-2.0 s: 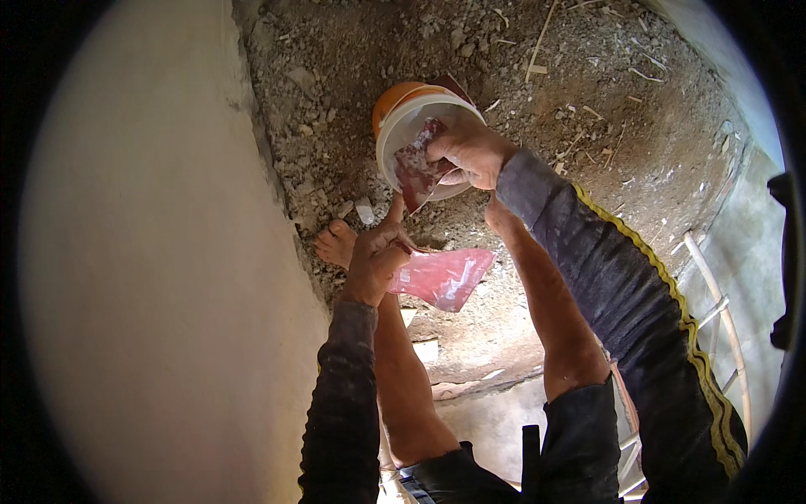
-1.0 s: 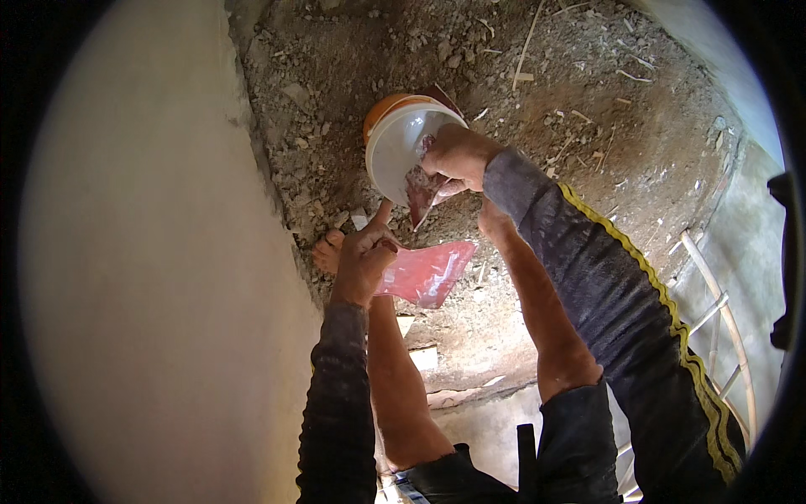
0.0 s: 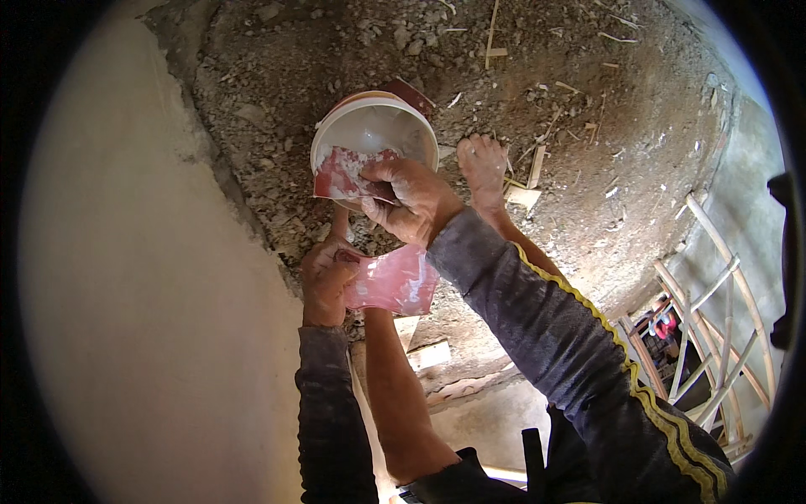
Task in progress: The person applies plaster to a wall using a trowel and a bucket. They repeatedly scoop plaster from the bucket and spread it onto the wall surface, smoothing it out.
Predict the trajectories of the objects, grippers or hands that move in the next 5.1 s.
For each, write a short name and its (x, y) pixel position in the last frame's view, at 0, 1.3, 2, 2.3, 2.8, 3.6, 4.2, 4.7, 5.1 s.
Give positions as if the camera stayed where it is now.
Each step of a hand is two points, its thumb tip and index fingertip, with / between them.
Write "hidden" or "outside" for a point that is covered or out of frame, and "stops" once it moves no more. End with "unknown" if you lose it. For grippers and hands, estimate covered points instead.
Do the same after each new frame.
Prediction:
wider red plastic scraper with light streaks: (392, 280) outside outside outside outside outside outside outside outside
left hand: (350, 266)/(356, 261) outside outside outside outside outside unknown

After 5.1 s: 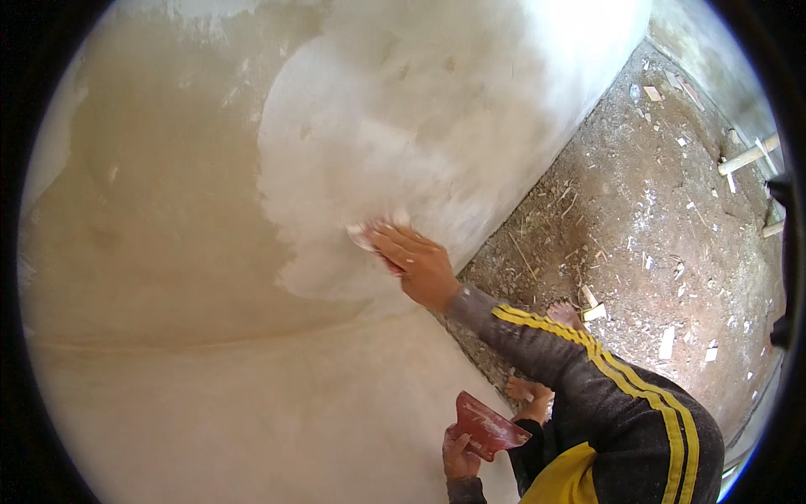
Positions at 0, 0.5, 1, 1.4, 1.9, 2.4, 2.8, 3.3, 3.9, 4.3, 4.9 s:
red plastic scraper caked with plaster: (378, 238) (295, 226) (410, 152) (378, 20) (466, 75) (491, 123) (494, 158) (453, 183) (512, 247) (514, 303) (543, 334)
wider red plastic scraper with light streaks: (487, 427) (473, 428) (464, 418) (466, 412) (469, 408) (475, 405) (480, 398) (446, 367) (438, 315) (420, 313) (503, 402)
left hand: (467, 437)/(463, 426) (454, 441)/(448, 425) (445, 431)/(444, 412) (448, 428)/(448, 410) (451, 417)/(451, 405) (456, 418)/(458, 405) (461, 410)/(458, 393) (424, 382)/(423, 370) (422, 332)/(412, 312) (411, 331)/(400, 321) (497, 407)/(495, 406)
right hand: (400, 246)/(383, 217) (324, 241)/(291, 210) (423, 166)/(400, 140) (412, 47)/(371, 28) (480, 108)/(451, 92) (497, 145)/(492, 115) (490, 169)/(490, 154) (475, 171)/(464, 172) (519, 244)/(516, 238) (526, 294)/(522, 291) (541, 329)/(544, 322)

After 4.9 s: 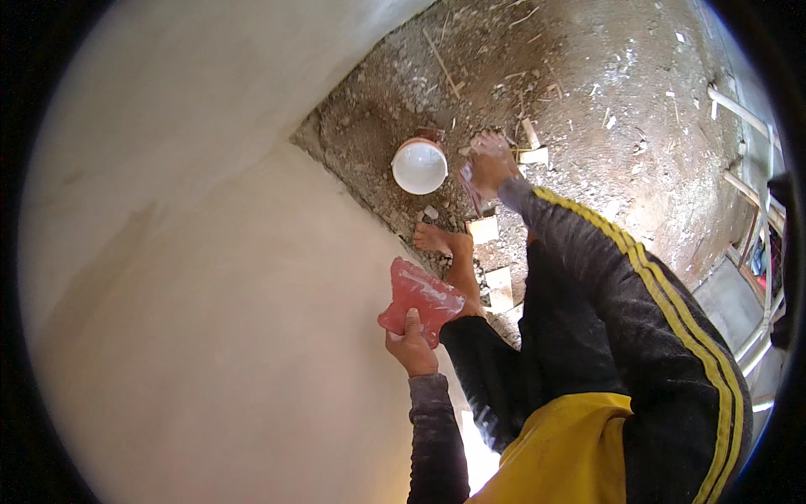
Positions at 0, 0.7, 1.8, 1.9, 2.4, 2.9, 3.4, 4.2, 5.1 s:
red plastic scraper caked with plaster: (471, 184) (450, 178) (414, 179) (414, 179) (411, 177) (471, 169) (456, 165) (447, 139) (443, 160)
wider red plastic scraper with light streaks: (419, 301) (435, 234) (433, 226) (433, 226) (430, 227) (402, 215) (415, 189) (432, 210) (439, 193)
left hand: (412, 312)/(407, 304) (433, 242)/(413, 213) (428, 228)/(411, 197) (428, 229)/(411, 198) (427, 228)/(412, 197) (389, 223)/(388, 214) (394, 193)/(392, 181) (415, 213)/(417, 200) (422, 195)/(427, 189)
right hand: (469, 176)/(474, 165) (437, 167)/(444, 165) (419, 181)/(418, 179) (418, 180)/(417, 178) (415, 177)/(417, 179) (474, 176)/(475, 169) (464, 167)/(461, 160) (448, 134)/(441, 125) (449, 157)/(451, 155)

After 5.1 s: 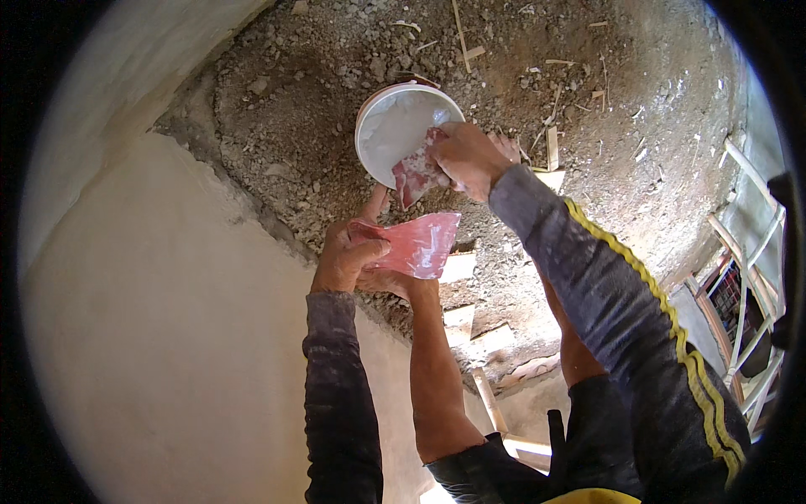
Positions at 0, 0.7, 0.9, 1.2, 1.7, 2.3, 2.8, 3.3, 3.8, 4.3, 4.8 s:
red plastic scraper caked with plaster: (421, 171) (402, 184) (401, 176) (413, 180) (396, 173) (385, 163) (379, 158) (380, 131) (401, 164) hidden hidden
wider red plastic scraper with light streaks: (413, 246) (408, 246) (407, 243) (411, 252) (394, 240) (397, 243) (400, 249) (374, 239) (391, 287) (383, 389) (411, 490)
left hand: (382, 248)/(391, 232) (377, 250)/(383, 204) (379, 245)/(386, 222) (382, 256)/(383, 211) (368, 243)/(372, 224) (370, 245)/(370, 241) (388, 246)/(391, 228) (393, 248)/(393, 219) (389, 272)/(384, 260) (355, 408)/(343, 395) outside/(357, 494)
right hand: (433, 168)/(436, 165) (416, 185)/(418, 184) (422, 177)/(425, 177) (429, 169)/(429, 160) (408, 169)/(411, 166) (411, 153)/(406, 157) (397, 163)/(396, 162) (393, 147)/(391, 149) (425, 177)/(416, 171) unknown

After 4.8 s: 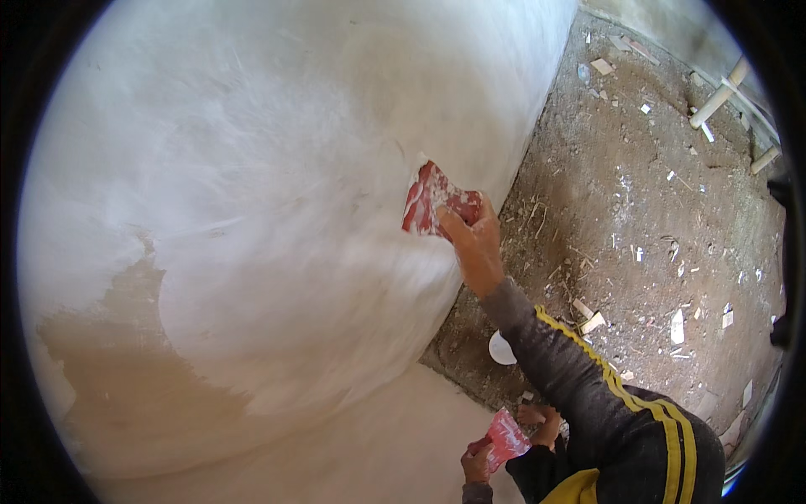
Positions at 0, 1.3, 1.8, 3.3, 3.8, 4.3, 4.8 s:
red plastic scraper caked with plaster: (436, 204) (382, 209) (361, 206) (403, 245) (392, 170) (169, 300) (243, 209)
wider red plastic scraper with light streaks: (504, 438) (494, 450) (497, 463) (483, 461) (470, 447) (463, 442) (461, 458)
left hand: (490, 445)/(485, 440) (482, 459)/(475, 453) (484, 472)/(477, 467) (469, 472)/(465, 470) (461, 458)/(461, 456) (448, 455)/(451, 452) (447, 472)/(446, 462)
right hand: (443, 211)/(452, 201) (397, 230)/(383, 202) (375, 226)/(364, 200) (419, 256)/(396, 238) (398, 188)/(390, 168) (218, 304)/(151, 287) (256, 246)/(234, 191)

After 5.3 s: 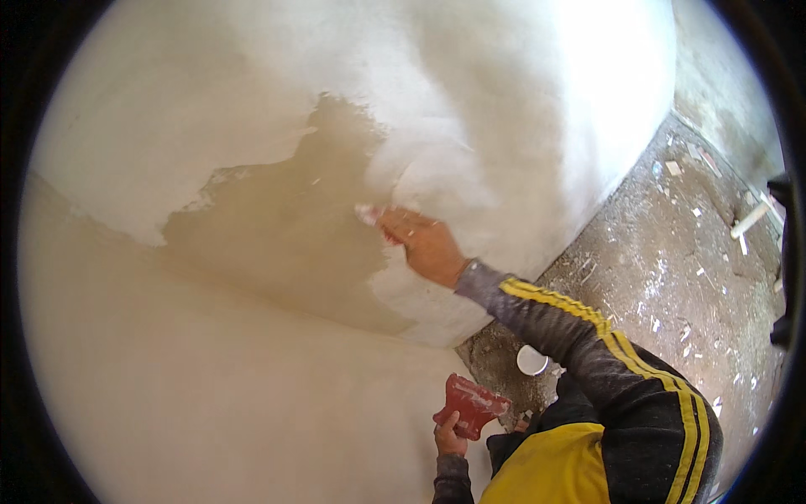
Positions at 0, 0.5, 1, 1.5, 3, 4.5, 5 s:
red plastic scraper caked with plaster: (378, 222) (398, 214) (334, 162) (294, 82) (510, 176) (548, 344) (549, 368)
wider red plastic scraper with light streaks: (471, 406) (475, 402) (481, 410) (469, 403) (489, 420) (498, 435) (524, 407)
left hand: (454, 415)/(455, 408) (459, 411)/(462, 404) (465, 413)/(467, 405) (456, 415)/(455, 403) (474, 427)/(474, 421) (485, 438)/(485, 435) (521, 410)/(514, 395)
right hand: (399, 243)/(374, 215) (410, 231)/(379, 221) (346, 174)/(321, 161) (323, 86)/(287, 79) (519, 194)/(515, 170) (548, 341)/(555, 334) (549, 363)/(550, 360)

